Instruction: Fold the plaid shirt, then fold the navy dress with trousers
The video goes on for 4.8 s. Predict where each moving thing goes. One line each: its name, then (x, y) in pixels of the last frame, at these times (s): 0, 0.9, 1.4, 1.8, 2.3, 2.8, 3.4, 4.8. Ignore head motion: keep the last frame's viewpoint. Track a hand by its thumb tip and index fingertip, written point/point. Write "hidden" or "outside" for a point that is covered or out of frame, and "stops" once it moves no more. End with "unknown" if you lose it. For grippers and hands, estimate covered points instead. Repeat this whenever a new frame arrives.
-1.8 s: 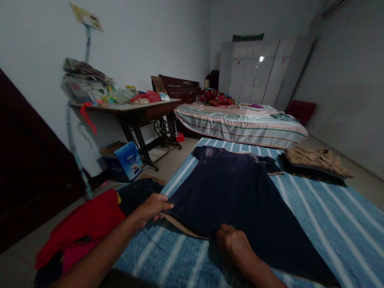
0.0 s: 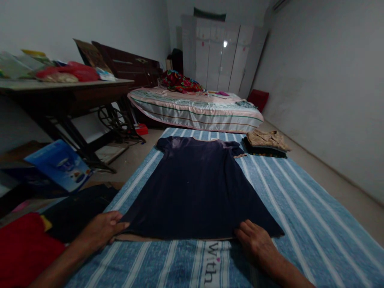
navy short-sleeved dress: (198, 182) (195, 181) (196, 182) (198, 183) (194, 181) (193, 173) (195, 169) (195, 169)
right hand: (243, 237)/(238, 242) (266, 211)/(269, 216) (273, 217)/(274, 223) (275, 223)/(274, 228) (273, 224)/(272, 230) (261, 200)/(263, 206) (240, 149)/(240, 151) (247, 145)/(247, 147)

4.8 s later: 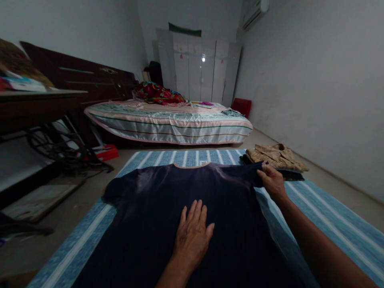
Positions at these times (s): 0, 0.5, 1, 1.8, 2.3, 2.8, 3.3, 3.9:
navy short-sleeved dress: (183, 232) (184, 235) (188, 236) (195, 227) (199, 228) (196, 232) (191, 235) (191, 235)
left hand: (211, 225)/(206, 208) (212, 225)/(207, 207) (207, 227)/(206, 209) (194, 174)/(191, 171) (189, 176)/(190, 173) (190, 172)/(181, 170) (156, 177)/(152, 173) (148, 174)/(146, 172)
right hand: (258, 172)/(257, 174) (262, 186)/(262, 180) (216, 241)/(212, 229) (213, 240)/(215, 226) (214, 242)/(215, 226) (216, 243)/(215, 228) stops

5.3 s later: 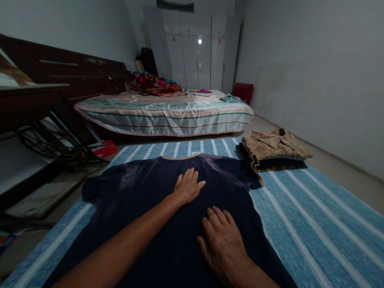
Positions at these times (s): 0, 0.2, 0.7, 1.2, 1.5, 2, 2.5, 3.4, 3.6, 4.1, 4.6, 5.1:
navy short-sleeved dress: (171, 226) (169, 224) (168, 229) (174, 224) (171, 224) (168, 224) (177, 234) (171, 259) (167, 265) (163, 274) (166, 270) (167, 264)
left hand: (205, 182)/(199, 173) (214, 181)/(208, 171) unknown
right hand: (200, 235)/(201, 220) (200, 236)/(201, 220) (223, 217)/(222, 213) (238, 216)/(240, 205) (241, 213)/(244, 203) (231, 220)/(243, 200) (232, 226)/(247, 201) (237, 253)/(245, 219) (251, 255)/(260, 223) outside/(265, 251) outside outside

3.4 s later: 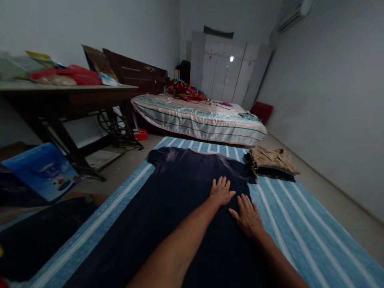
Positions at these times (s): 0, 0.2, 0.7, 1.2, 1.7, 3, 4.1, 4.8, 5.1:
navy short-sleeved dress: (192, 204) (188, 207) (187, 209) (188, 208) (188, 208) (192, 210) (199, 217) (202, 213) (200, 212)
right hand: (231, 210)/(239, 197) (239, 214)/(249, 203) (238, 230)/(248, 216) (242, 268)/(247, 244) (246, 269)/(252, 247) (250, 259)/(254, 241) (250, 244)/(255, 229) (252, 239)/(257, 227) (252, 239)/(258, 227)

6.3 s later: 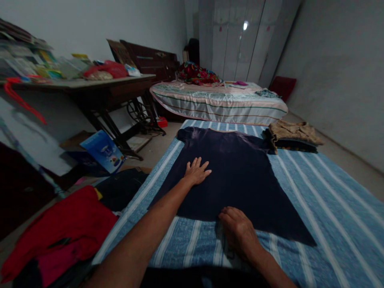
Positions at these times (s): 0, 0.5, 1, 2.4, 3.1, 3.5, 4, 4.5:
navy short-sleeved dress: (223, 171) (223, 173) (217, 170) (215, 159) stops

